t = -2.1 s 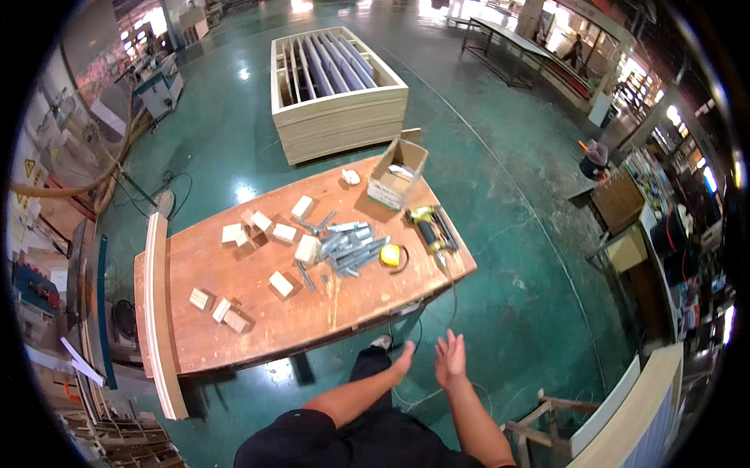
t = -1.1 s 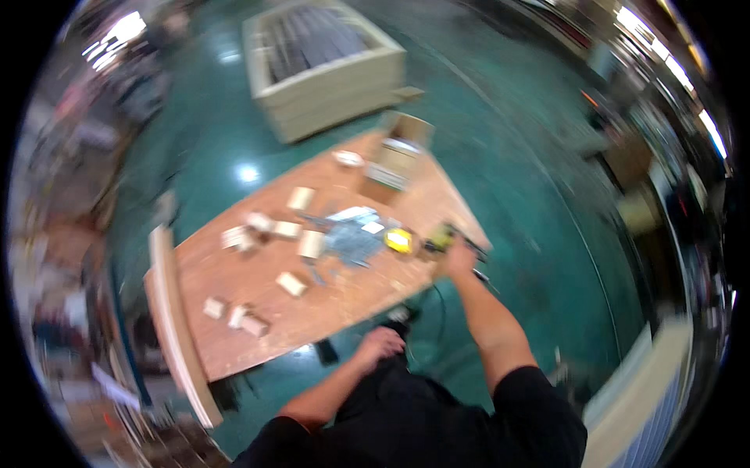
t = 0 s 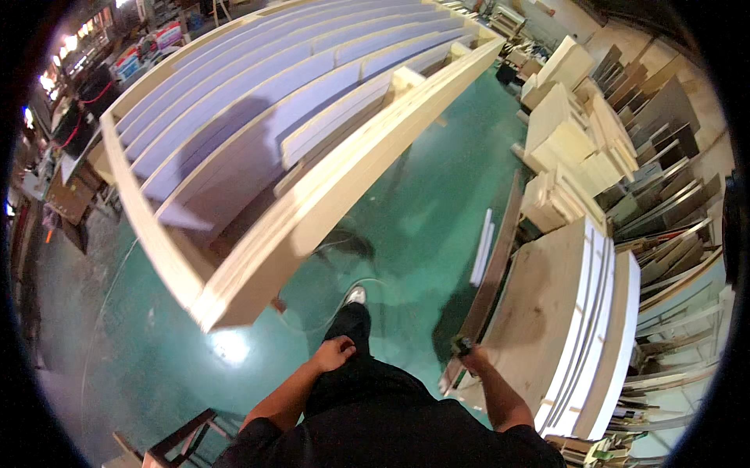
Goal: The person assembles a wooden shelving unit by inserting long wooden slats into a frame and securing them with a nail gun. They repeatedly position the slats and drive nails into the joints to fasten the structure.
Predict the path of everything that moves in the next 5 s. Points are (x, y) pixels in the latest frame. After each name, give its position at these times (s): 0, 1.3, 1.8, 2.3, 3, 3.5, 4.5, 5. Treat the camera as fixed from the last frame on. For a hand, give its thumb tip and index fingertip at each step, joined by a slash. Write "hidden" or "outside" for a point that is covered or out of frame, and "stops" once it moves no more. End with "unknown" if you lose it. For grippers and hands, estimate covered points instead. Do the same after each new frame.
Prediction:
yellow pneumatic nail gun: (463, 349) (484, 109) (424, 43) (404, 51) (401, 50) (405, 48) (462, 31) (461, 30)
left hand: (353, 349)/(351, 345) (415, 114)/(403, 80) (416, 115)/(400, 77) (415, 113)/(401, 82) (414, 111)/(400, 81) (412, 114)/(401, 80) (465, 72)/(452, 50) (467, 73)/(456, 49)
right hand: (458, 357)/(465, 351) (492, 122)/(475, 113) (441, 53)/(416, 46) (420, 55)/(403, 59) (417, 56)/(397, 58) (420, 55)/(401, 57) (473, 36)/(463, 33) (469, 35)/(460, 34)

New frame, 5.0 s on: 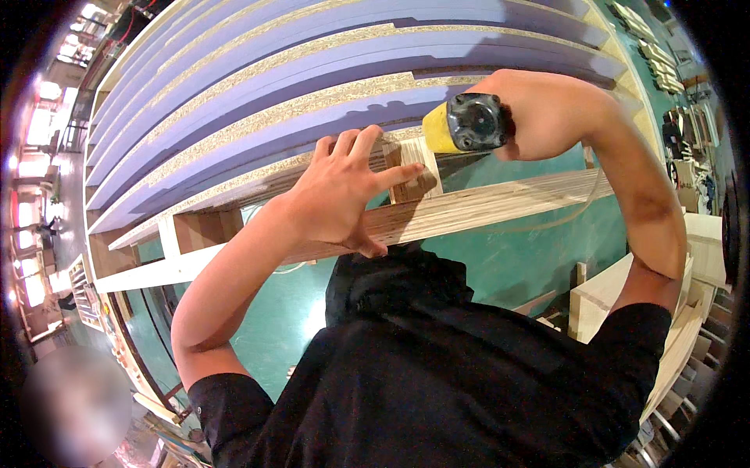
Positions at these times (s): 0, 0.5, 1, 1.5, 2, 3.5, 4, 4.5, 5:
yellow pneumatic nail gun: (466, 125) (430, 120) (444, 114) (462, 117) (631, 141) (609, 239) (595, 154) hidden hidden
left hand: (374, 251)/(423, 167) (374, 246)/(425, 171) (374, 248)/(425, 172) (369, 248)/(422, 171) (413, 195)/(416, 128) (605, 131)/(597, 107) (646, 156)/(638, 134) (642, 184)/(643, 175) (532, 300)/(523, 299)
right hand: (507, 151)/(476, 132) (472, 148)/(443, 127) (477, 138)/(447, 114) (494, 153)/(467, 123) (632, 171)/(627, 140) (604, 249)/(603, 246) (588, 154)/(584, 150) (563, 179)/(558, 177) (536, 218)/(531, 214)

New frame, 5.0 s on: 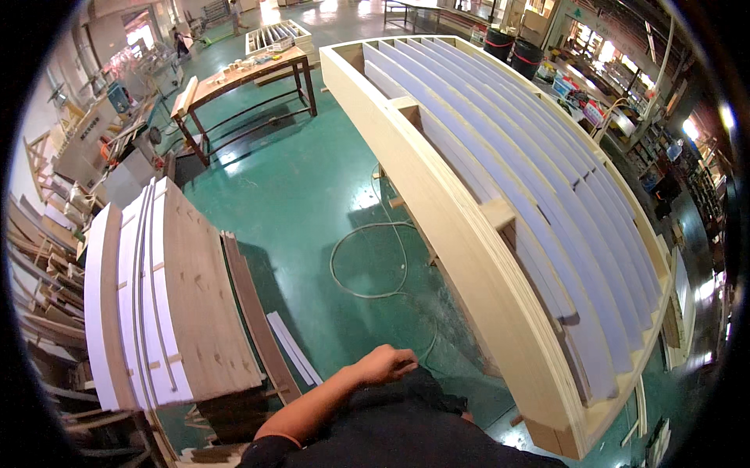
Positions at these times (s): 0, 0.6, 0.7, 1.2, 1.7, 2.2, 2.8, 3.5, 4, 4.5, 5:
yellow pneumatic nail gun: hidden (382, 286) (377, 262) (329, 170) (321, 145) (291, 149) (281, 132) (261, 96) (302, 41) (296, 45) (322, 35)
left hand: (416, 368)/(411, 363) (247, 308)/(245, 313) (218, 294)/(221, 299) (242, 178)/(241, 182) (278, 117)/(277, 120) (306, 94)/(304, 95) (354, 38)/(361, 35) (360, 47)/(361, 49) (361, 48)/(357, 50) (361, 52)/(360, 55) (361, 44)/(360, 46)
right hand: (453, 408)/(454, 405) (371, 295)/(383, 298) (362, 269)/(377, 274) (324, 174)/(323, 178) (312, 147)/(313, 152) (282, 144)/(284, 151) (279, 127)/(277, 129) (266, 92)/(261, 99) (301, 41)/(306, 42) (297, 45)/(298, 47) (316, 31)/(325, 37)

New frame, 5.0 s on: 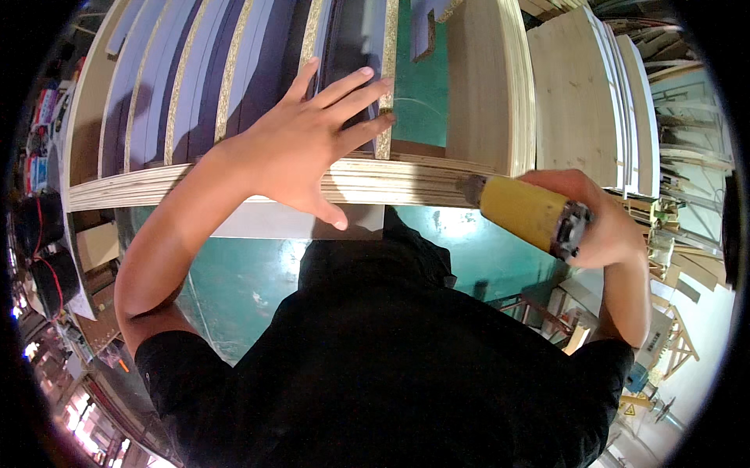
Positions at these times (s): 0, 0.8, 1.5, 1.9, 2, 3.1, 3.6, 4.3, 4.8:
yellow pneumatic nail gun: (530, 214) (511, 209) (493, 189) (455, 165) (457, 162) (473, 177) (466, 189) (462, 195) (380, 134)
left hand: (336, 194)/(383, 120) (365, 145)/(383, 141) (328, 209)/(381, 117) (333, 193)/(390, 126) (336, 193)/(389, 126) (336, 194)/(386, 119) (271, 198)/(304, 103) (278, 192)/(303, 109) (299, 184)/(327, 118)
right hand: (546, 252)/(532, 181) (524, 241)/(498, 201) (521, 231)/(480, 176) (471, 209)/(441, 145) (472, 206)/(449, 141) (487, 218)/(475, 162) (488, 234)/(456, 177) (485, 229)/(457, 174) (393, 186)/(390, 126)

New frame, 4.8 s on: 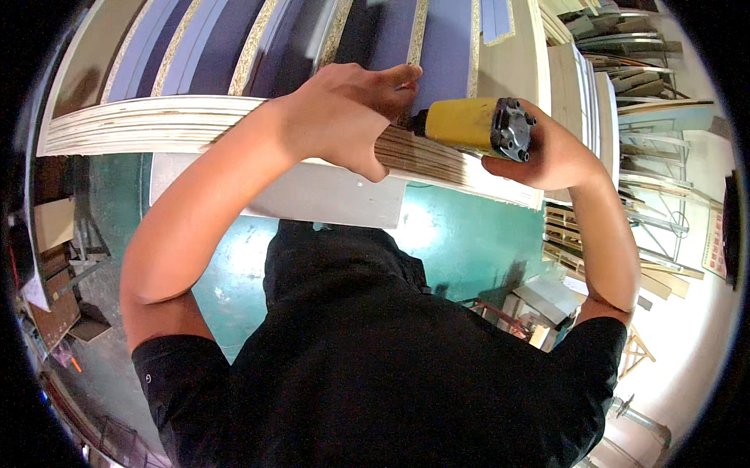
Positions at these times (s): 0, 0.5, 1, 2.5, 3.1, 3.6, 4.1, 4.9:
yellow pneumatic nail gun: (476, 126) (472, 121) (473, 124) (425, 119) (409, 107) (404, 102) (411, 126) (327, 74)
left hand: (378, 156)/(422, 99) (376, 154)/(417, 101) (376, 155)/(415, 96) (304, 144)/(346, 63) (308, 144)/(349, 69) (303, 145)/(345, 72) (286, 152)/(335, 65) (222, 134)/(268, 54)
right hand: (487, 171)/(479, 122) (478, 161)/(477, 116) (480, 164)/(480, 112) (438, 168)/(436, 93) (420, 150)/(421, 81) (412, 146)/(417, 82) (430, 178)/(407, 101) (331, 129)/(336, 67)

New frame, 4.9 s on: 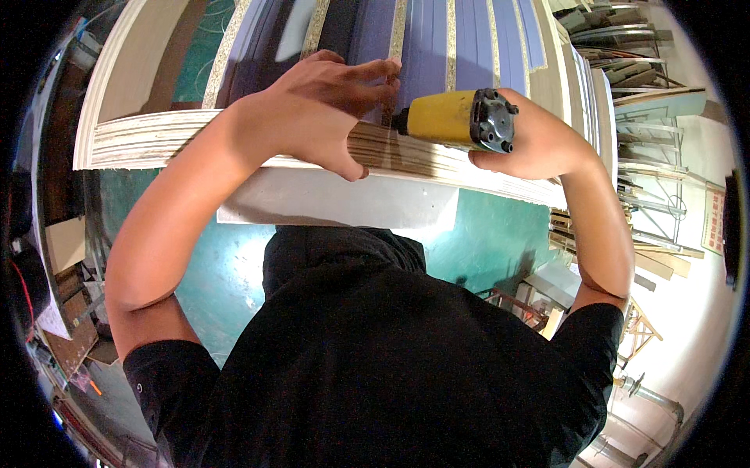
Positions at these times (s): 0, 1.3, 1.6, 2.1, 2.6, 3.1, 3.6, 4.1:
yellow pneumatic nail gun: (459, 119) (451, 120) (452, 119) (450, 119) (453, 126) (471, 323) (507, 376) (433, 313)
left hand: (350, 157)/(396, 87) (352, 161)/(395, 90) (352, 158)/(394, 92) (356, 158)/(386, 82) (357, 158)/(389, 86) (349, 164)/(395, 84) (302, 67)/(300, 48) (275, 74)/(279, 66)
right hand: (470, 166)/(460, 113) (469, 163)/(454, 113) (469, 164)/(458, 111) (467, 160)/(458, 111) (475, 169)/(460, 113) (474, 334)/(478, 346) (499, 416)/(539, 343) (446, 304)/(440, 284)

